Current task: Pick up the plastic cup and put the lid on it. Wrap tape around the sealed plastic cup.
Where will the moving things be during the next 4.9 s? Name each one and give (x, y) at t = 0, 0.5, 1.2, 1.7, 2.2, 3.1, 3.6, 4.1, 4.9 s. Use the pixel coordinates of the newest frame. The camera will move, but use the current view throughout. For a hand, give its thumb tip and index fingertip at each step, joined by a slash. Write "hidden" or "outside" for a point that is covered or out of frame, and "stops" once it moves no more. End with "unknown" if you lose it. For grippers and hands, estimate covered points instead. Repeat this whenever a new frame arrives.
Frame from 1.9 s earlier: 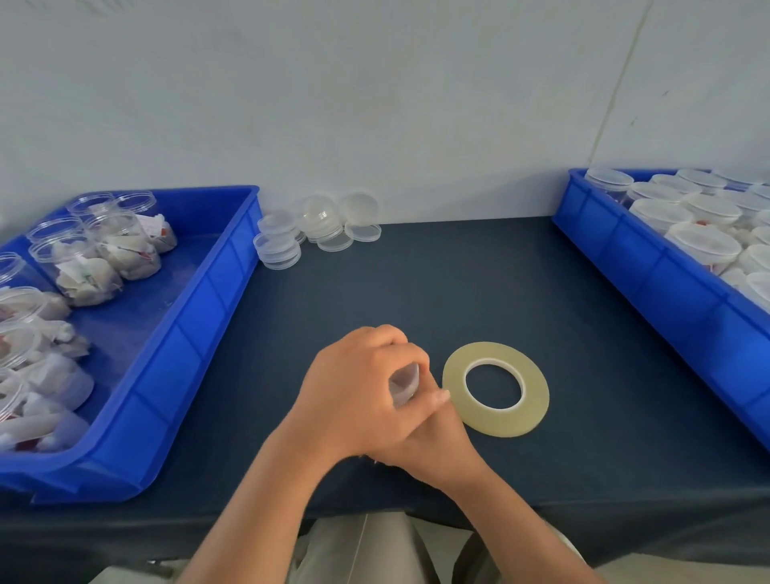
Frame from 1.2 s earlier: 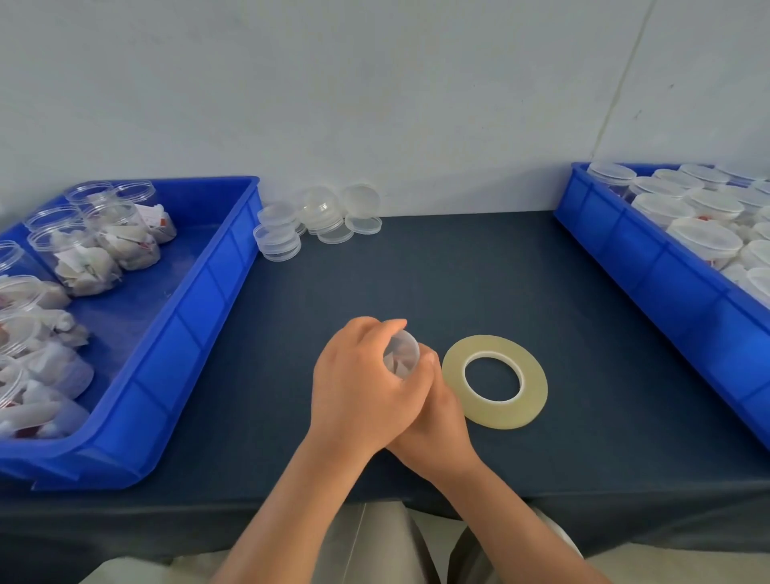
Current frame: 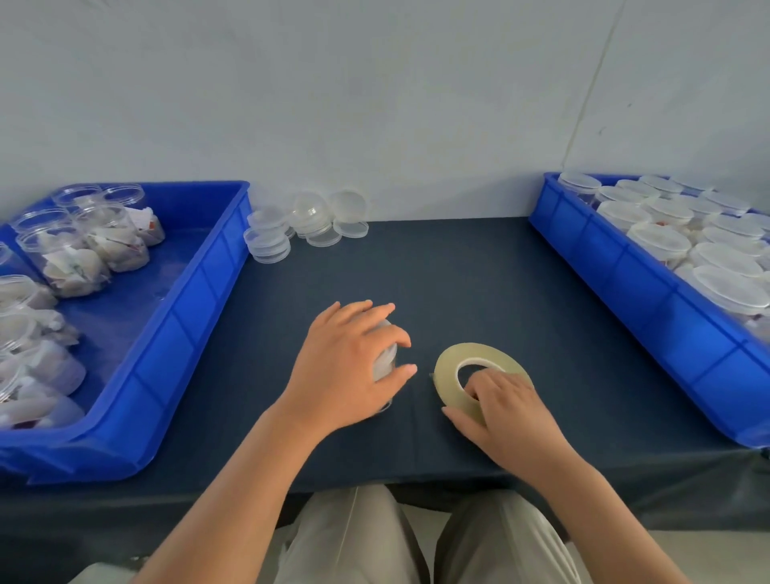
clear plastic cup with lid: (380, 367) (367, 361) (367, 361) (367, 361) (367, 361) (386, 399) (386, 402) (388, 402) (380, 402)
yellowish tape roll: (482, 382) (469, 378) (456, 403) (459, 398) (458, 378) (450, 373) (453, 377) (449, 384) (449, 391)
left hand: (414, 365)/(404, 348) (428, 359)/(422, 346) (429, 391)/(423, 385) (414, 394)/(419, 407) (389, 383)/(325, 330) (390, 367)/(375, 327) (402, 372)/(377, 334) (426, 389)/(381, 341) (401, 376)/(368, 340)
right hand: (448, 407)/(473, 405) (448, 423)/(466, 415) (460, 412)/(454, 392) (438, 415)/(420, 400) (445, 384)/(432, 392) (419, 373)/(419, 389) (416, 377)/(418, 392) (424, 381)/(421, 390) (408, 379)/(415, 380)

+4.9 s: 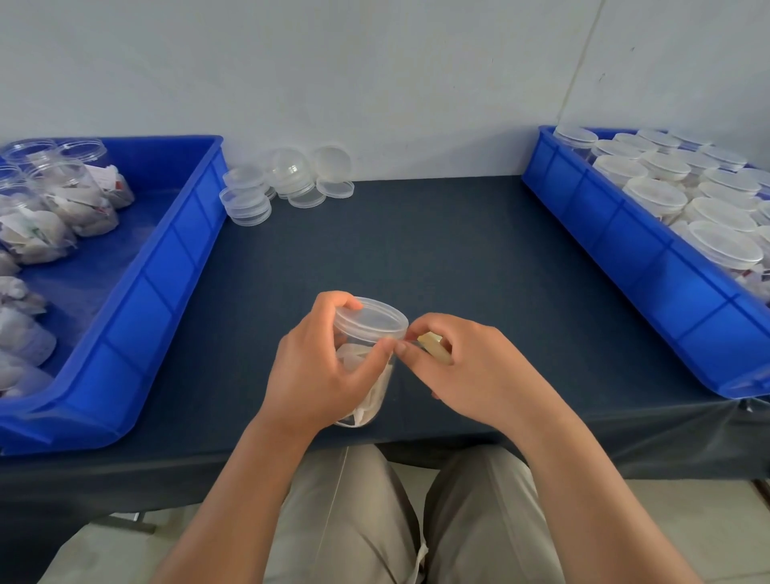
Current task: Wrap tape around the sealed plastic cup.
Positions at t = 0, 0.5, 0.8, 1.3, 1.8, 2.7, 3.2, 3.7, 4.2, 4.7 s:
clear plastic cup with lid: (365, 361) (354, 362) (352, 374) (359, 391) (369, 371) (356, 390) (371, 387) (375, 370) (352, 389) (367, 405)
left hand: (388, 336)/(353, 300) (375, 328)/(347, 301) (362, 328)/(349, 310) (356, 316)/(378, 320) (350, 297)/(370, 285) (351, 315)/(357, 306) (356, 305)/(381, 310) (408, 341)/(381, 310) (353, 323)/(366, 332) (349, 322)/(398, 332)
right hand: (395, 339)/(403, 340) (403, 348)/(396, 338) (427, 339)/(409, 334) (416, 335)/(394, 316) (416, 333)/(410, 311) (433, 342)/(420, 323) (426, 341)/(402, 312) (415, 333)/(405, 307) (430, 341)/(411, 316) (416, 347)/(387, 322)

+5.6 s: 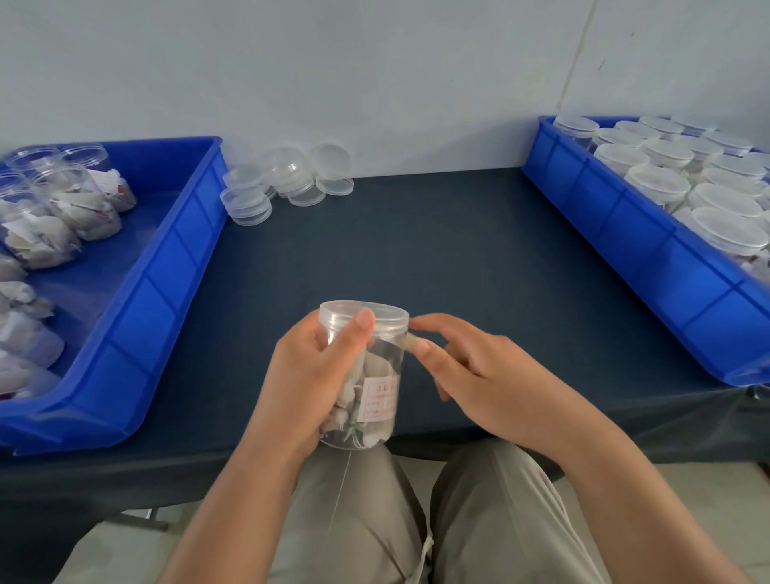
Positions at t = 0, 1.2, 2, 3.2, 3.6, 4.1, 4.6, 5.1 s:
clear plastic cup with lid: (362, 376) (372, 402) (347, 388) (369, 383) (363, 373) (355, 382) (360, 361) (346, 352)
yellowish tape roll: (421, 347) hidden (442, 347) (444, 347) (439, 346) (441, 345) (458, 346) (445, 330)
left hand: (364, 306)/(370, 320) (334, 297)/(373, 303) (372, 348)/(341, 277) (388, 362)/(361, 306) (413, 362)/(350, 275) (395, 364)/(348, 278) (412, 371)/(360, 314) (390, 363)/(343, 316)
right hand: (419, 341)/(402, 323) (423, 328)/(394, 329) (415, 370)/(403, 366) (411, 347)/(404, 344) (403, 352)/(403, 349) (416, 358)/(403, 366) (412, 347)/(392, 351) (393, 332)/(380, 346)

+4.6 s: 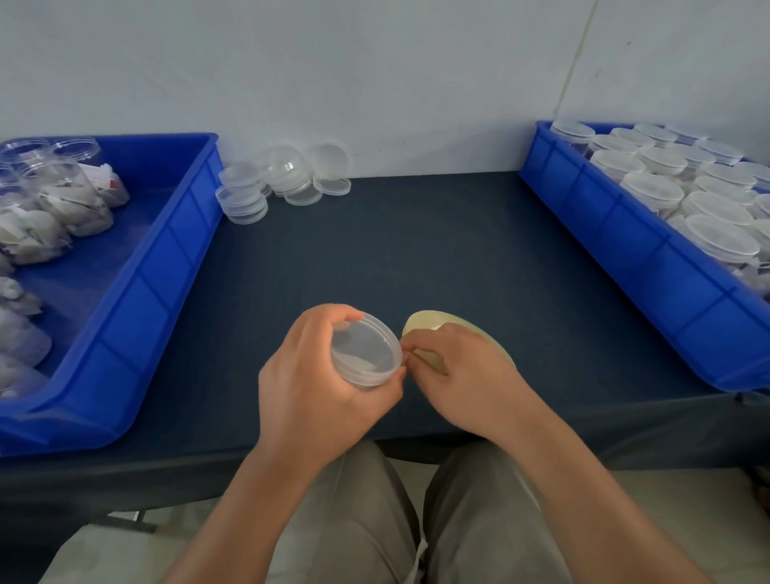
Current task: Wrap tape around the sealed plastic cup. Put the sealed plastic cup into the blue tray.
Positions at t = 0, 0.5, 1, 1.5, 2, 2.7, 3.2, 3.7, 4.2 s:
clear plastic cup with lid: (359, 364) (344, 354) (329, 378) (329, 376) (342, 366) (365, 379) (364, 366) (364, 369) (442, 331)
yellowish tape roll: (456, 349) (441, 332) (476, 298) (450, 327) stops
left hand: (411, 374)/(359, 316) (388, 366)/(341, 318) (371, 369)/(323, 311) (352, 342)/(313, 309) (361, 331)/(322, 293) (371, 327)/(331, 271) (331, 306)/(331, 271) (291, 301)/(331, 278) (328, 295)/(336, 287)
right hand: (410, 350)/(389, 353) (391, 334)/(377, 348) (433, 301)/(430, 310) (406, 342)/(403, 307) (400, 332)/(405, 310) (386, 331)/(369, 294) (392, 318)/(381, 281) (373, 349)/(378, 297) (430, 360)/(453, 251)

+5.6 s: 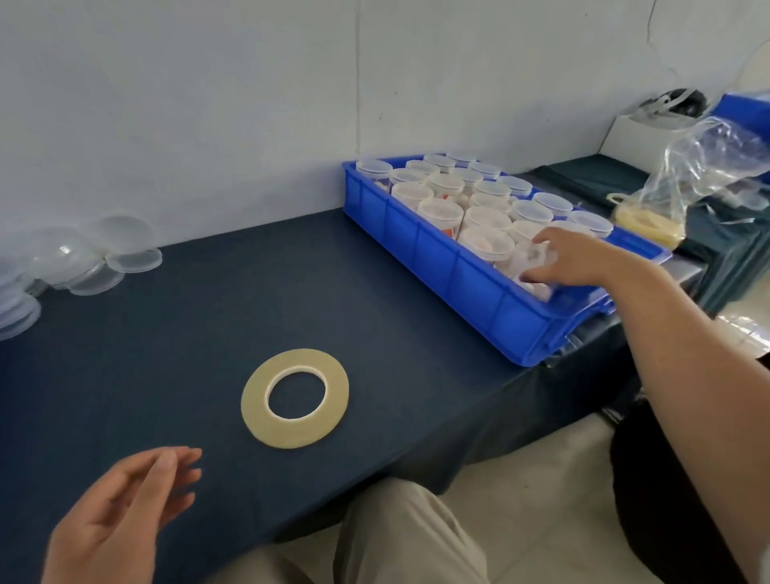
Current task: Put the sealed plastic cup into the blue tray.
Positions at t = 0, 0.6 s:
left hand: (158, 468)/(183, 460) (176, 471)/(194, 460)
right hand: (512, 280)/(531, 241) (513, 281)/(546, 241)

